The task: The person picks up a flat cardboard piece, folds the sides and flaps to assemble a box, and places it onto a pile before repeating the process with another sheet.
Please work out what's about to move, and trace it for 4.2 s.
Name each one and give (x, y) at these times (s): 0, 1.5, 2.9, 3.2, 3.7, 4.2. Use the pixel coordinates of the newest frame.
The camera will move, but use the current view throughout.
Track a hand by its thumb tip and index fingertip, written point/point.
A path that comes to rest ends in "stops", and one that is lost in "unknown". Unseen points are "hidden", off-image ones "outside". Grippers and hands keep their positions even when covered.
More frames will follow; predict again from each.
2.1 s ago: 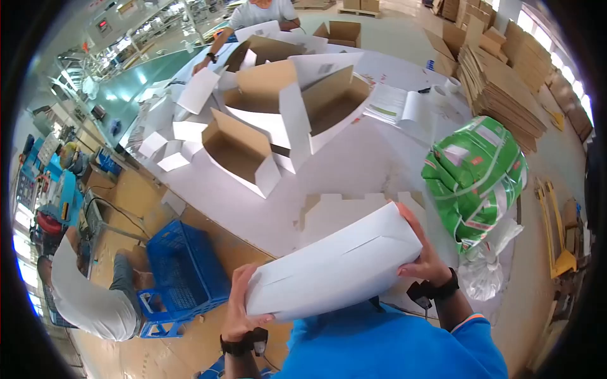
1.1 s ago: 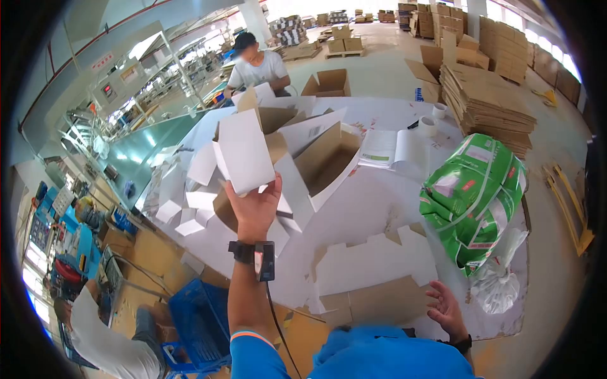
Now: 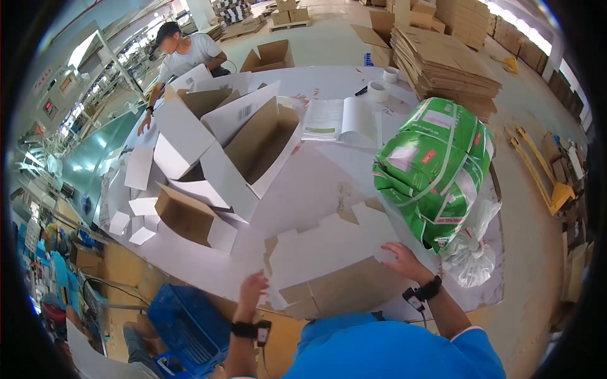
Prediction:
white cardboard box: (332, 261) (318, 289) (323, 271) (327, 275) (324, 284) (335, 297)
left hand: (262, 279)/(263, 274) (233, 345)/(240, 289) (270, 300)/(273, 286) (273, 305)/(274, 290) (249, 332)/(265, 304) (268, 323)/(273, 284)
right hand: (384, 265)/(384, 247) (408, 276)/(405, 267) (376, 263)/(392, 235) (383, 237)/(385, 225) (434, 231)/(405, 244) (431, 245)/(408, 262)

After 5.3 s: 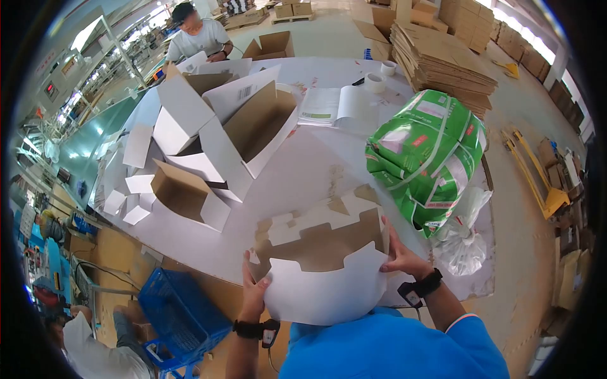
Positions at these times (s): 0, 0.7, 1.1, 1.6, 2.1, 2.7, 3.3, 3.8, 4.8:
white cardboard box: (322, 270) (300, 276) (314, 270) (309, 286) (312, 285) (319, 283) (320, 286) (320, 286) (318, 290)
left hand: (271, 277)/(248, 252) (249, 308)/(222, 265) (279, 291)/(248, 260) (280, 308)/(256, 266) (272, 313)/(256, 270) (271, 316)/(263, 277) (281, 310)/(267, 270) (280, 313)/(266, 265) (284, 310)/(277, 292)
right hand: (381, 269)/(385, 216) (356, 265)/(365, 214) (405, 209)/(390, 187) (339, 240)/(327, 234) (362, 239)/(349, 239) (364, 237)/(363, 239) (356, 265)/(340, 263) (354, 269)/(342, 268) (351, 269)/(340, 267)

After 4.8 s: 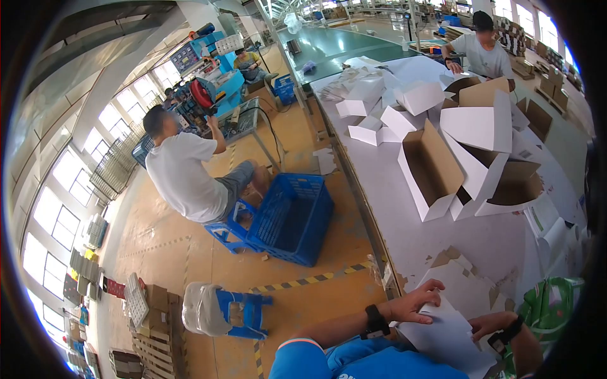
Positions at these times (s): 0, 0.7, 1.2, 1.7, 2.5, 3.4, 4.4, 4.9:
white cardboard box: (444, 334) (447, 340) (450, 344) (448, 340) (446, 332) (444, 331) (443, 329) (455, 328)
left hand: (429, 324)/(434, 308) (424, 337)/(437, 323) (427, 343)/(434, 333) (431, 331)/(431, 325) (426, 319)/(430, 310) (425, 319)/(429, 311) (436, 302)/(444, 293) (432, 311)/(432, 305)
right hand: (467, 343)/(457, 334) (467, 344)/(458, 335) (471, 346)/(461, 335) (489, 340)/(476, 330) (507, 338)/(500, 342) (493, 341)/(491, 341) (490, 339)/(490, 334) (488, 342)/(494, 333)

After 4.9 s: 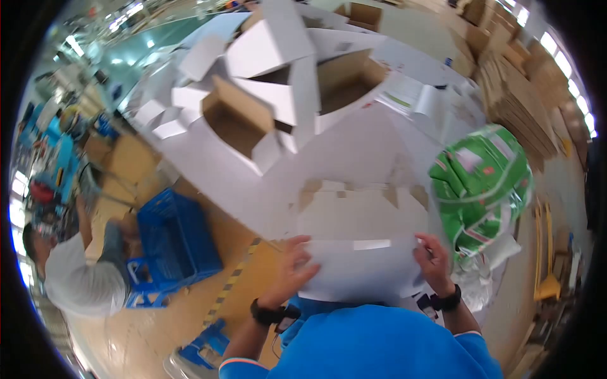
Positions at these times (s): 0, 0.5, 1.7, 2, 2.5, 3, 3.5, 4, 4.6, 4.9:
white cardboard box: (362, 265) (365, 269) (355, 277) (355, 278) (362, 280) (369, 269) (365, 269) (367, 275) (361, 278) (360, 270)
left hand: (320, 268)/(315, 261) (319, 263)/(314, 268) (335, 289)/(331, 265) (336, 292)/(330, 270) (338, 297)/(330, 276) (337, 296)/(335, 272) (320, 294)/(312, 243) (321, 297)/(302, 235) (314, 299)/(296, 240) (286, 295)/(271, 238)
right hand: (417, 251)/(416, 239) (415, 254)/(412, 243) (398, 289)/(395, 262) (400, 291)/(395, 264) (404, 291)/(399, 266) (405, 285)/(400, 262) (409, 285)/(406, 263) (416, 296)/(416, 276) (412, 302)/(407, 274) (421, 298)/(429, 241)

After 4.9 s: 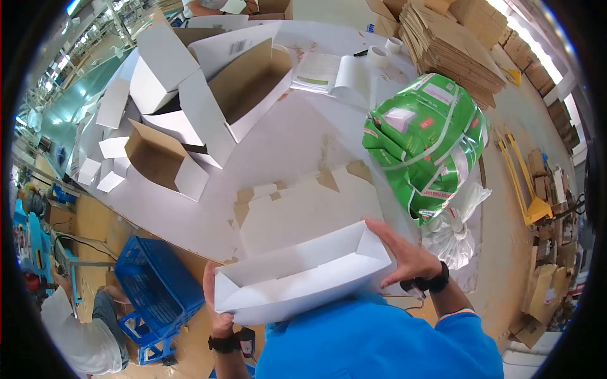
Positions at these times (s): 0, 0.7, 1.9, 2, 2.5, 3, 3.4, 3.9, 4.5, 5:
white cardboard box: (302, 273) (254, 301) (236, 234) (245, 238) (332, 194) (295, 111) (285, 104) stops
flat white cardboard box blank: (309, 216) (309, 216) (309, 216) (309, 216) (309, 216) (309, 216) (309, 216) (297, 220) (300, 213) (271, 257)
left hand: (233, 317)/(211, 263) (218, 349)/(187, 315) (205, 328)/(211, 303) (220, 316)/(220, 298) (231, 305)/(235, 296) (241, 317)/(245, 307) (244, 316)/(247, 308) (246, 265)/(243, 255) (270, 257)/(253, 245) (211, 277)/(210, 258)
right hand: (379, 287)/(369, 223) (332, 290)/(303, 219) (293, 293)/(282, 281) (291, 293)/(281, 285) (386, 238)/(375, 221) (309, 135)/(309, 135) (306, 114)/(297, 113) (356, 201)/(354, 175) (357, 183)/(350, 166) (352, 192)/(351, 187)

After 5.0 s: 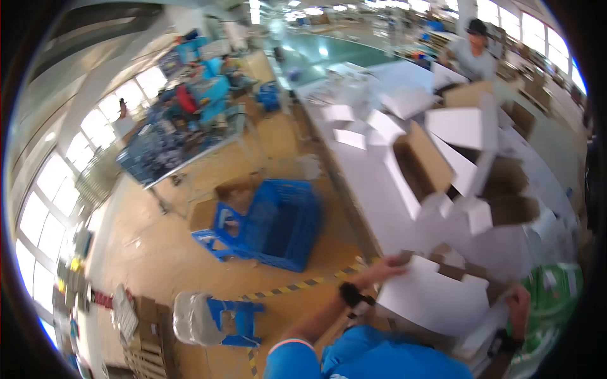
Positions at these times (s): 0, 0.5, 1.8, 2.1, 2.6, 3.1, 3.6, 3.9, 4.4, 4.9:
flat white cardboard box blank: (438, 296) (463, 296) (466, 314) (464, 308) (456, 305) (462, 293) (465, 288) (473, 284) (470, 278) (475, 284)
left hand: (406, 271)/(410, 260) (397, 278)/(417, 262) (438, 284)/(443, 286) (425, 270)/(433, 276) (430, 283)/(432, 286) (436, 293)/(431, 285) (447, 273)/(445, 265) (448, 271)/(454, 258) (454, 278)/(461, 263) (459, 282)/(474, 264)
right hand: (507, 298)/(509, 295) (524, 291)/(524, 293) (526, 311)/(522, 312) (526, 313)/(524, 311) (518, 308)/(517, 299) (490, 319)/(499, 315) (483, 323)/(498, 309) (493, 311)/(511, 289) (483, 300)/(504, 279) (499, 303)/(507, 288)

